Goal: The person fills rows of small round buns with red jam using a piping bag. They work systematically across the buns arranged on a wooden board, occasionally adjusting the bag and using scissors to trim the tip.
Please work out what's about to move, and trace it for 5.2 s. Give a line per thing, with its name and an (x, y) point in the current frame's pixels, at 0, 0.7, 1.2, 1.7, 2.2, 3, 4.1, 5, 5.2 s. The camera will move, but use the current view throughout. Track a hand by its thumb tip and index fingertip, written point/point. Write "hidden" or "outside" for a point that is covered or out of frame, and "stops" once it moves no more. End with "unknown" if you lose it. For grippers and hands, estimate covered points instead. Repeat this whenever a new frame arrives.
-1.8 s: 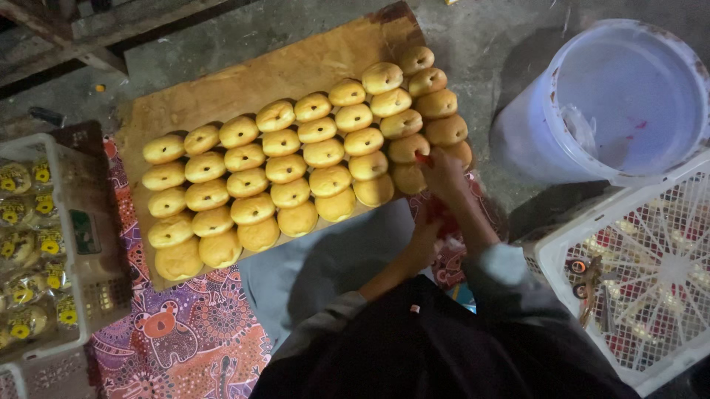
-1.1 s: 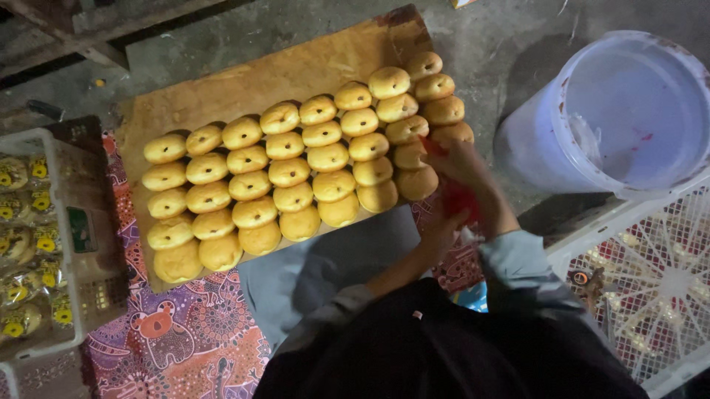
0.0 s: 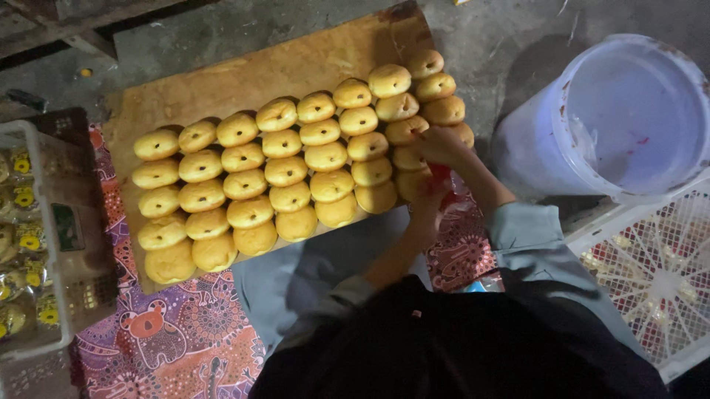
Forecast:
red jam piping bag: (440, 175) (455, 170) (449, 147) (447, 149) (446, 138) (444, 127) (446, 135) (428, 176) (444, 156)
left hand: (447, 184)/(448, 175) (467, 185)/(469, 174) (470, 166)/(462, 151) (467, 180)/(470, 162) (444, 150)/(441, 145) (460, 158)/(455, 147) (443, 165)/(431, 140) (441, 200)/(442, 187) (462, 174)/(467, 177)
right hand: (418, 147)/(424, 146) (418, 128)/(423, 119) (409, 125)/(418, 121) (406, 123)/(415, 121) (437, 115)/(434, 101) (406, 95)/(413, 98) (425, 84)/(418, 83) (416, 154)/(421, 138) (414, 120)/(416, 112)

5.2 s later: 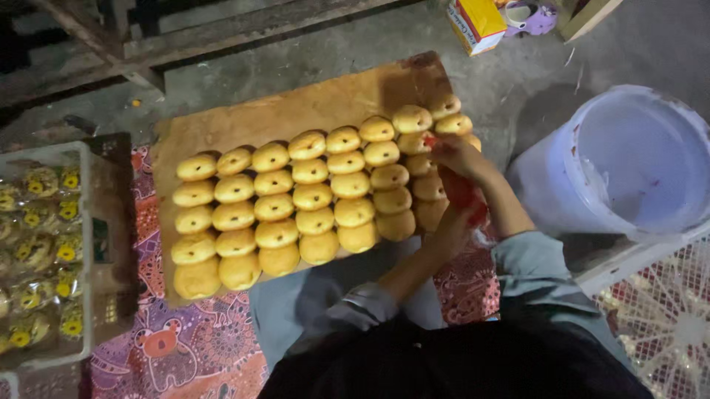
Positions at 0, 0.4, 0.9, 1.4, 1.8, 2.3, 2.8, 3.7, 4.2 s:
red jam piping bag: (459, 188) (459, 167) (456, 166) (458, 167) (464, 176) (463, 185) (446, 231) (393, 304) (385, 313)
left hand: (476, 206)/(481, 210) (466, 174)/(475, 173) (463, 178)/(469, 177) (472, 184)/(471, 176) (474, 191)/(481, 190) (472, 199)/(476, 193) (450, 250)/(442, 222) (398, 327)/(400, 308) (384, 321)/(393, 307)
right hand: (432, 155)/(433, 147) (426, 134)/(427, 133) (420, 127)/(432, 134) (424, 131)/(432, 135) (434, 134)/(438, 137) (432, 152)/(436, 159) (441, 193)/(429, 179) (385, 272)/(386, 264) (362, 274)/(363, 261)

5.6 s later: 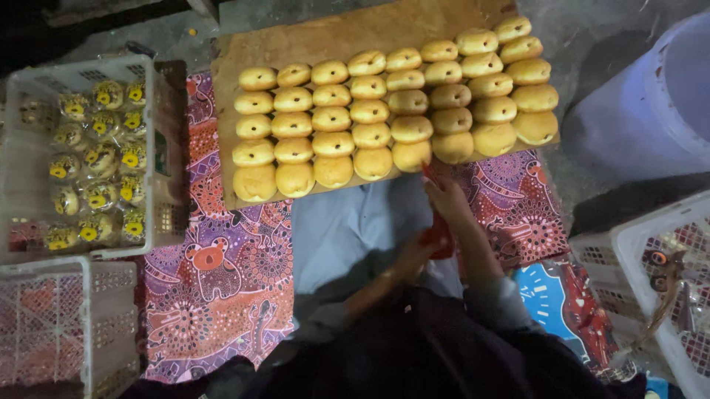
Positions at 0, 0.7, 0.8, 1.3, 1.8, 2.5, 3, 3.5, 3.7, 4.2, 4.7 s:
red jam piping bag: (438, 229) (445, 197) (445, 196) (437, 195) (449, 173) (453, 159) (447, 161) (448, 159) (442, 152) (447, 115) (455, 109)
left hand: (442, 241)/(445, 233) (449, 194)/(456, 191) (444, 194)/(450, 188) (438, 193)/(447, 187) (458, 194)/(456, 197) (453, 174)/(457, 180) (453, 174)/(456, 172) (439, 158)/(453, 153) (444, 159)/(447, 149) (473, 181)/(447, 145) (386, 206)/(385, 192)
right hand: (423, 180)/(424, 189) (417, 149)/(425, 152) (419, 147)/(426, 154) (421, 143)/(424, 147) (438, 136)/(446, 123) (422, 120)/(431, 124) (424, 112)/(430, 121) (430, 113)/(425, 115) (443, 128)/(439, 123) (437, 112)/(435, 98) (423, 86)/(419, 84)

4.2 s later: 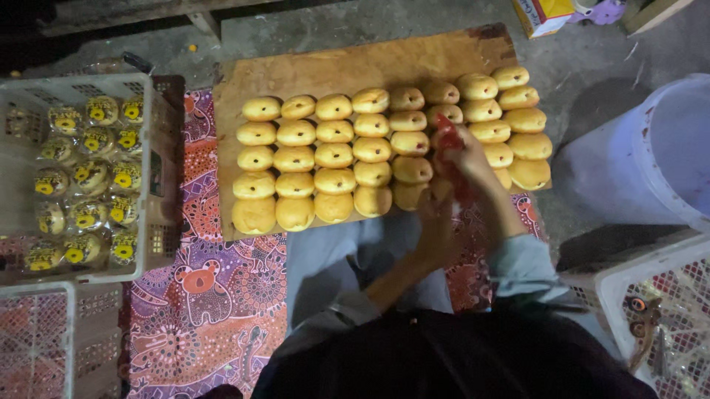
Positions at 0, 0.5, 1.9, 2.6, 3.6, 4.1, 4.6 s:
red jam piping bag: (449, 158) (456, 151) (444, 155) (434, 133) (433, 141) (420, 196) (359, 241)
left hand: (472, 225)/(448, 189) (381, 237)/(382, 223) (340, 232)/(350, 225) (342, 236)/(351, 228) (341, 239)/(350, 229) (364, 229)/(377, 215) (366, 256)/(368, 256)
right hand: (439, 154)/(437, 139) (426, 127)/(422, 123) (423, 120)/(431, 121) (408, 103)/(414, 103) (411, 109)/(419, 112) (440, 171)/(418, 166) (352, 263)/(354, 215)

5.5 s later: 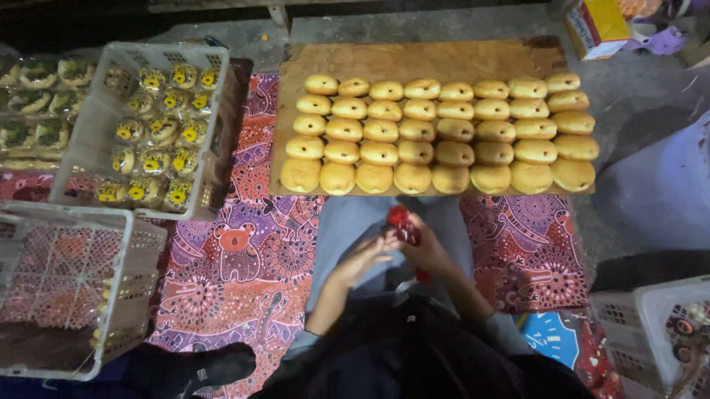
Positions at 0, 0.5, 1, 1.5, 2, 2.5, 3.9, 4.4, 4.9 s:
red jam piping bag: (406, 233) (391, 237) (382, 232) (378, 229) (380, 229) (392, 228) (390, 163) (392, 165) (432, 155)
left hand: (377, 241)/(392, 235) (388, 222)/(397, 212) (351, 219)/(371, 218) (346, 221)/(369, 218) (347, 223)/(368, 218) (346, 222)/(368, 217) (348, 222)/(372, 218) stops
right hand: (396, 247)/(393, 222) (389, 248)/(383, 237) (373, 225)/(373, 213) (365, 197)/(369, 203) (368, 195)/(368, 199) (376, 206)/(382, 211) (386, 173)/(400, 172) (391, 176)/(403, 173) (391, 146)/(400, 147)

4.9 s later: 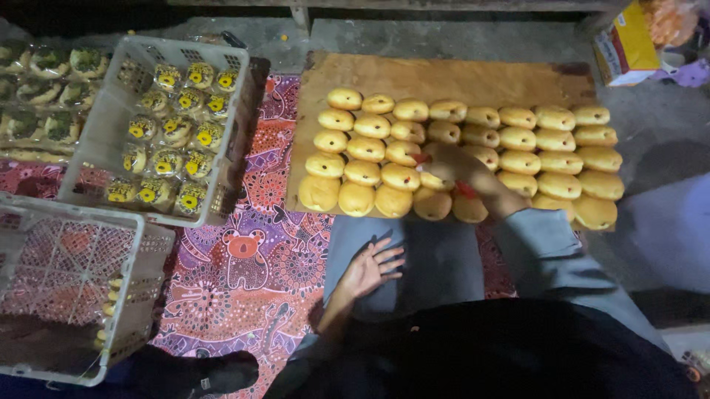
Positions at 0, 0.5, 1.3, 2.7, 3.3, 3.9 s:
red jam piping bag: (457, 183) (443, 181) (449, 194) (482, 220) (583, 283) (593, 285)
left hand: (369, 245)/(390, 239) (373, 247)/(392, 242) (374, 250)/(392, 244) (458, 254)/(462, 251) (585, 287)/(581, 288) (591, 289)/(582, 287)
right hand: (415, 170)/(424, 170) (406, 157)/(414, 158) (410, 153)/(415, 155) (500, 198)/(490, 188) (578, 289)/(559, 272) (539, 282)/(553, 267)

